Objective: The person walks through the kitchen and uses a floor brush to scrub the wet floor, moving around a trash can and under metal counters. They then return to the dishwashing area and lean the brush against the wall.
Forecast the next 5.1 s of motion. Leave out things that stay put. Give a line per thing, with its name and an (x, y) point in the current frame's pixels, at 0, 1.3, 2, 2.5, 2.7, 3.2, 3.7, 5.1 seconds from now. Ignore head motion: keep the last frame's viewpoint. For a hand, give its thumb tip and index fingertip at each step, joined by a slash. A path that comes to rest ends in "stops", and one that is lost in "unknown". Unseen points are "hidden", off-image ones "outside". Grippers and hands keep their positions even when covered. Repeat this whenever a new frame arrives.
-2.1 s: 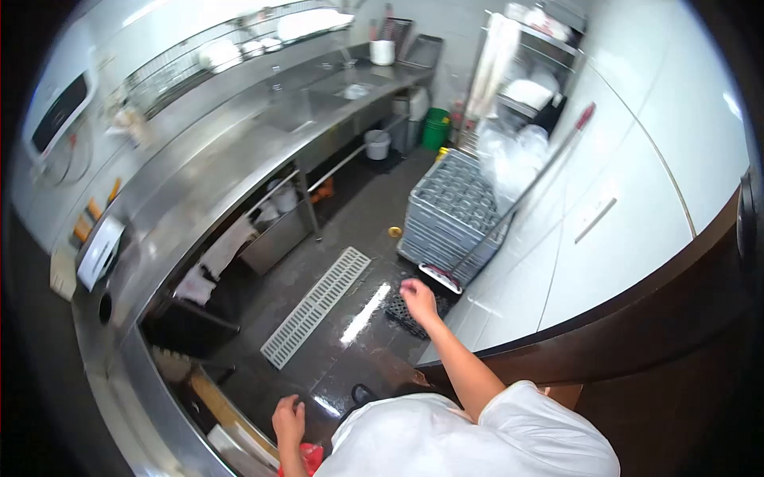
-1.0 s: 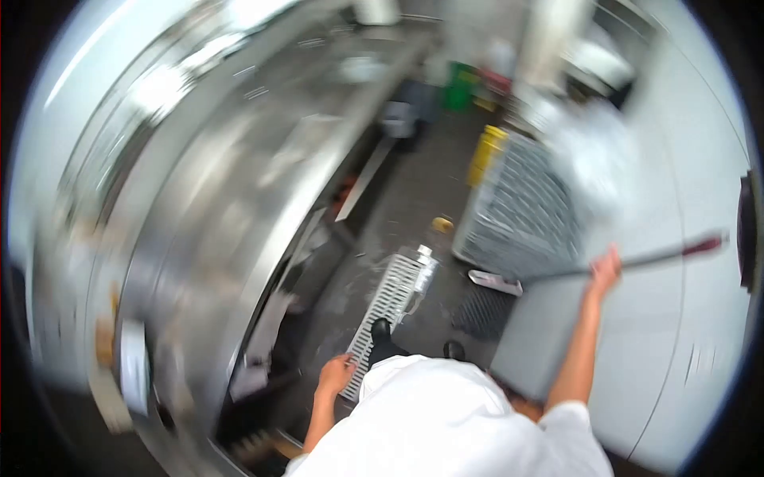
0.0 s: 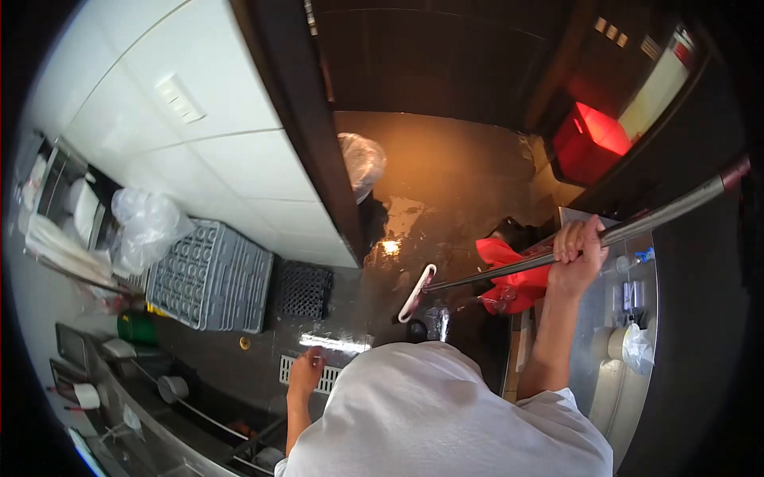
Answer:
long-handled floor brush: (507, 270) (487, 103) (445, 40) (435, 43) (401, 44) (333, 59) (391, 53) (304, 22)
left hand: (324, 359)/(319, 350) (412, 118)/(409, 116) (364, 121)/(356, 124) (405, 93)/(394, 89) (401, 75)/(397, 69) (337, 99)/(338, 96) (407, 73)/(410, 73) (321, 39)/(324, 36)
right hand: (596, 216)/(585, 247) (586, 38)/(583, 52) outside outside/(477, 4) (445, 3)/(441, 12) (354, 48)/(356, 48) (401, 15)/(405, 19) outside

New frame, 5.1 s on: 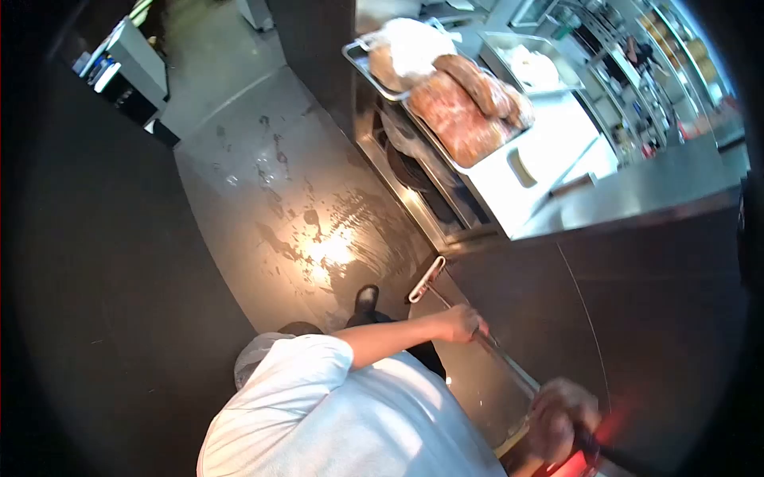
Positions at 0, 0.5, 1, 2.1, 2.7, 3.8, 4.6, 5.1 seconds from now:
long-handled floor brush: (480, 335) (401, 200) (317, 81) (342, 102) (414, 250) (419, 319) outside (462, 442)
left hand: (474, 336)/(485, 335) (385, 222)/(394, 213) (304, 102)/(308, 99) (339, 131)/(337, 132) (411, 295)/(410, 293) (403, 340)/(400, 335) outside/(386, 469) (439, 413)/(444, 414)
right hand: (559, 410)/(562, 423) (513, 275)/(521, 272) (340, 70)/(354, 76) (368, 103)/(368, 115) (506, 375)/(492, 386) (427, 416)/(406, 416) outside outside

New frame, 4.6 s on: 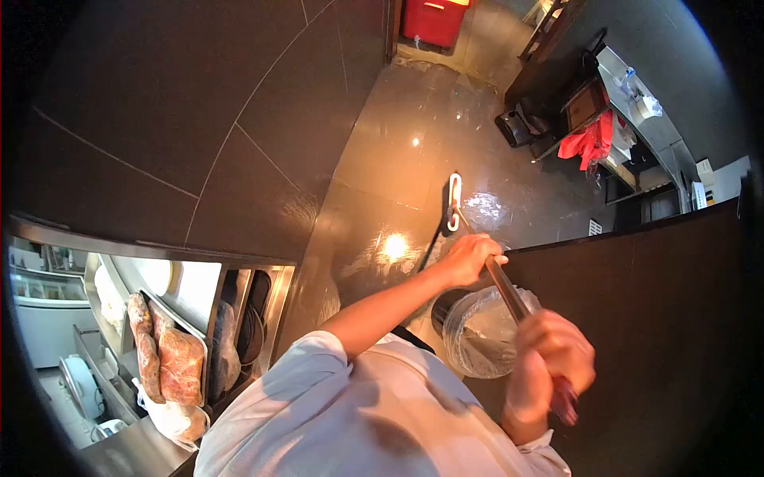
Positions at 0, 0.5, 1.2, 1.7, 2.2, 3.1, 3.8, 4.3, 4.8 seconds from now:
long-handled floor brush: (488, 260) (417, 195) (511, 81) (434, 110) (493, 88) (445, 21) (493, 28) (504, 10) (485, 15)
left hand: (505, 261)/(487, 261) (410, 215)/(409, 209) (528, 132)/(516, 131) (436, 153)/(428, 154) (515, 147)/(504, 147) (453, 42)/(449, 41) (503, 48)/(499, 48) (533, 33)/(523, 34) (497, 36)/(490, 40)
right hand: (528, 353)/(536, 366) (500, 200)/(505, 218) (519, 24)/(526, 39) (480, 74)/(488, 84) (478, 24)/(488, 30) (448, 21)/(451, 28) (496, 27)/(500, 34) outside/(549, 6) (499, 5)/(504, 13)

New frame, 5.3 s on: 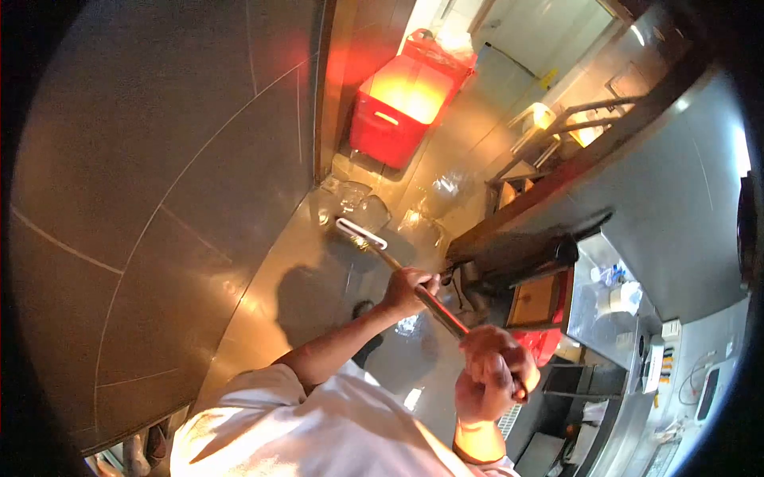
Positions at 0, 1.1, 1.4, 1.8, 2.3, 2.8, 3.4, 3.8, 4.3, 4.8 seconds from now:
long-handled floor brush: (413, 284) (500, 148) (488, 157) (467, 108) (422, 97) (419, 90) (435, 78) (425, 71) (407, 95) (395, 113)
left hand: (436, 279)/(422, 289) (515, 161)/(510, 167) (487, 168)/(480, 178) (468, 120)/(464, 124) (426, 106)/(424, 112) (428, 100)/(423, 103) (457, 83)/(452, 94) (443, 79)/(438, 85) (423, 105)/(418, 107) (415, 120)/(411, 121)
right hand: (495, 355)/(491, 377) (569, 139)/(567, 144) (536, 129)/(541, 143) (519, 93)/(518, 104) (455, 74)/(458, 78) (455, 57)/(464, 64) (499, 20)/(504, 32) (480, 22)/(481, 34) (448, 41)/(454, 49) (436, 54)/(444, 63)

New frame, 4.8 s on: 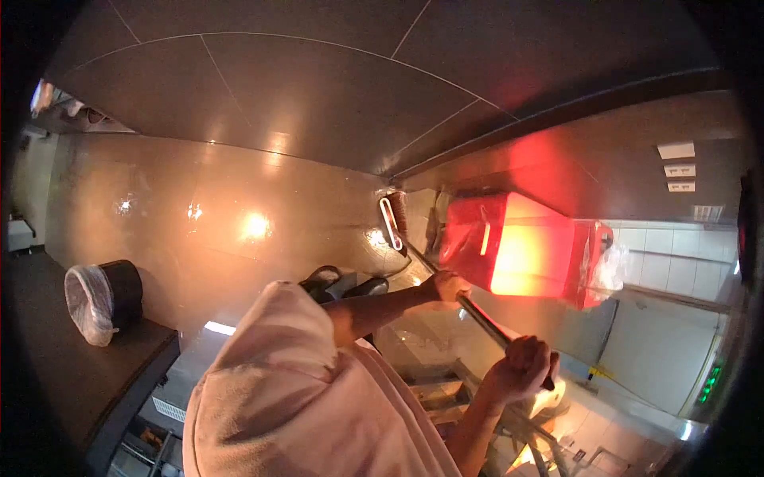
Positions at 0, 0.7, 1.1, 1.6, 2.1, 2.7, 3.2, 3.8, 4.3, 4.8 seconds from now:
long-handled floor brush: (446, 284) (446, 240) (421, 307) (437, 359) (443, 338) (364, 328) (404, 353) (428, 315) (374, 275) (315, 354)
left hand: (462, 303)/(459, 297) (459, 218)/(451, 226) (421, 278)/(419, 273) (478, 307)/(462, 310) (465, 286)/(458, 290) (366, 301)/(361, 293) (465, 315)/(463, 297) (437, 273)/(432, 275) (377, 232)/(370, 232) (295, 321)/(291, 322)
right hand: (548, 347)/(534, 364) (589, 264)/(585, 281) (551, 327)/(554, 330) (652, 385)/(638, 383) (599, 396)/(592, 392) (465, 310)/(479, 314) (692, 322)/(692, 304) (596, 340)/(598, 336) (481, 306)/(496, 291) (399, 320)/(407, 325)

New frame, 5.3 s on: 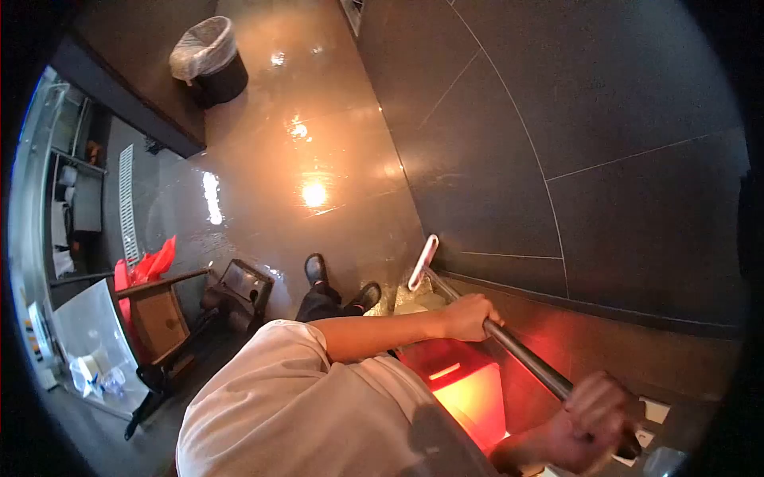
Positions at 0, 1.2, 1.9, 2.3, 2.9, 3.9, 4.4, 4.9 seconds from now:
long-handled floor brush: (475, 312) (189, 187) (201, 201) (151, 203) (349, 222) (347, 163) (257, 162) (342, 80)
left hand: (501, 329)/(492, 329) (215, 187)/(209, 193) (251, 203)/(249, 208) (174, 202)/(171, 205) (391, 270)/(390, 265) (377, 177)/(370, 180) (291, 175)/(286, 181) (373, 109)/(371, 109)
right hand: (612, 414)/(604, 421) (189, 164)/(195, 175) (208, 177)/(221, 191) (150, 193)/(149, 198) (565, 334)/(541, 374) (301, 168)/(313, 180) (306, 133)/(321, 152) (310, 42)/(321, 54)

